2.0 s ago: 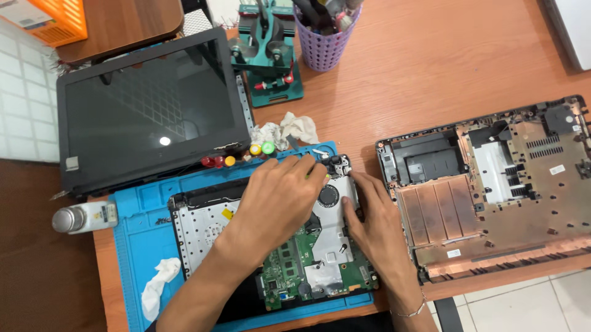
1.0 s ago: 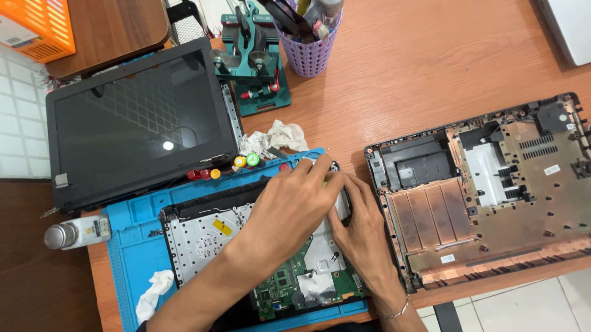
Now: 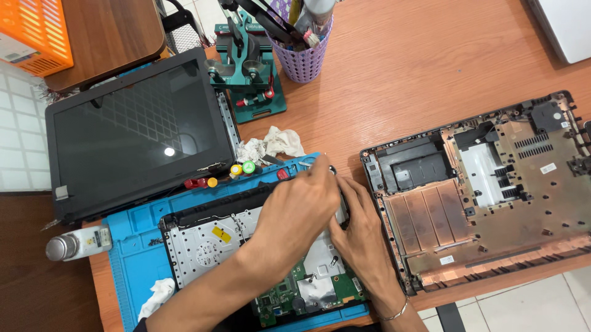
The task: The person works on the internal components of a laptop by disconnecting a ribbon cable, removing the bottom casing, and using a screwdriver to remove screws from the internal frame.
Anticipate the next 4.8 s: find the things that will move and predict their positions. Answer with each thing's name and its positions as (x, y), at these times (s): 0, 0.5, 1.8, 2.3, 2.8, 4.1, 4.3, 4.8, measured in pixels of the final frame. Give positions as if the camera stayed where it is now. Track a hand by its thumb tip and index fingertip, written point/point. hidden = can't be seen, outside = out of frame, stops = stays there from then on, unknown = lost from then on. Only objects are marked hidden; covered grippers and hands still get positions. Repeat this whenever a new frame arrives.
left hand: (309, 197)/(314, 183) (315, 202)/(324, 188) (309, 197)/(314, 184) (314, 196)/(318, 187) (321, 197)/(327, 180) (323, 201)/(332, 185) (311, 198)/(318, 183) (310, 197)/(312, 186)

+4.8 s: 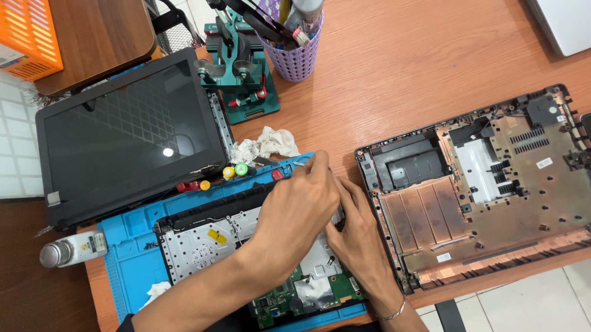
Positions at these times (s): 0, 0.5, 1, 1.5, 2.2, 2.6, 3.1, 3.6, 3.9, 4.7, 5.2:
left hand: (304, 196)/(307, 186) (314, 200)/(319, 183) (323, 197)/(328, 186) (319, 199)/(328, 178) (307, 197)/(310, 186) (319, 200)/(329, 183) (304, 203)/(322, 180) (311, 200)/(320, 185) (312, 204)/(317, 191) (319, 204)/(329, 189) (322, 208)/(331, 188)
right hand: (327, 219)/(335, 178) (328, 217)/(334, 183) (330, 215)/(334, 187) (332, 214)/(337, 183) (332, 208)/(336, 180) (332, 208)/(337, 182) (331, 207)/(336, 181) (331, 209)/(338, 182) (331, 212)/(336, 183) (334, 215)/(336, 189) (337, 210)/(336, 190)

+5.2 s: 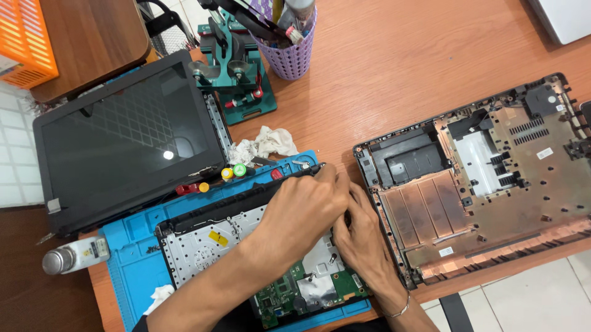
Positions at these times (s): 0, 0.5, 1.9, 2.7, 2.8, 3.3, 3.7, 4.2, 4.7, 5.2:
left hand: (322, 205)/(330, 184) (315, 201)/(322, 180) (304, 203)/(318, 182) (312, 193)/(314, 183) (312, 196)/(316, 184) (315, 196)/(322, 180) (312, 200)/(317, 184) (305, 191)/(314, 179) (324, 203)/(318, 183) (300, 201)/(318, 179)

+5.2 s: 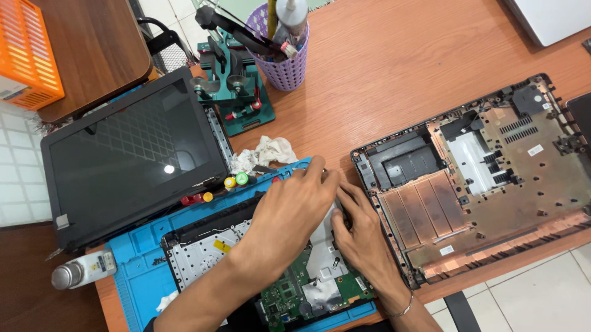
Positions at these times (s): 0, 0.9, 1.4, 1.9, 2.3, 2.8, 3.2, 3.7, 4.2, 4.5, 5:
yellow-green screwdriver: hidden hidden hidden (204, 259) (142, 305) (122, 311) (130, 312) (122, 306) (119, 297) stops
left hand: (300, 209)/(316, 186) (296, 212)/(311, 190) (294, 203)/(294, 192) (203, 268)/(197, 261) (140, 311)/(136, 303) (119, 320)/(115, 312) (126, 320)/(125, 312) (118, 316)/(117, 310) (114, 304)/(114, 301) (117, 299)/(117, 297) (116, 297)/(115, 296)
right hand: (338, 212)/(334, 183) (336, 211)/(334, 183) (333, 212)/(333, 183) (288, 239)/(284, 206) (230, 276)/(213, 255) (191, 300)/(175, 276) (179, 304)/(164, 277) (184, 296)/(172, 271) (197, 286)/(181, 264) (191, 272)/(177, 230) (191, 273)/(190, 226)

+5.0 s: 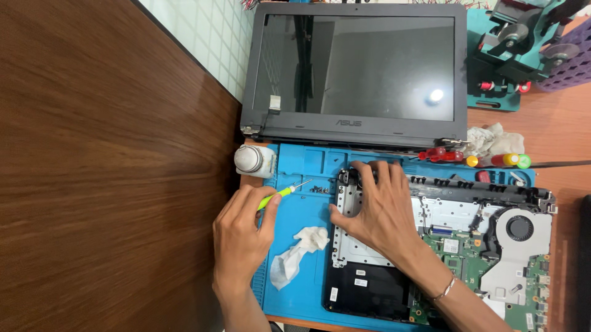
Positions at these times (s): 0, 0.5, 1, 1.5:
open laptop chassis with green motherboard: (438, 253) (450, 257) (457, 263) (462, 266)
yellow-green screwdriver: (282, 194) (281, 192) (282, 191) (302, 197)
left hand: (278, 196)/(274, 194) (275, 195)/(272, 193) (276, 195)/(273, 192) (296, 203)/(290, 196)
right hand: (333, 211)/(358, 167) (348, 214)/(372, 172) (353, 223)/(377, 180) (361, 221)/(386, 180)

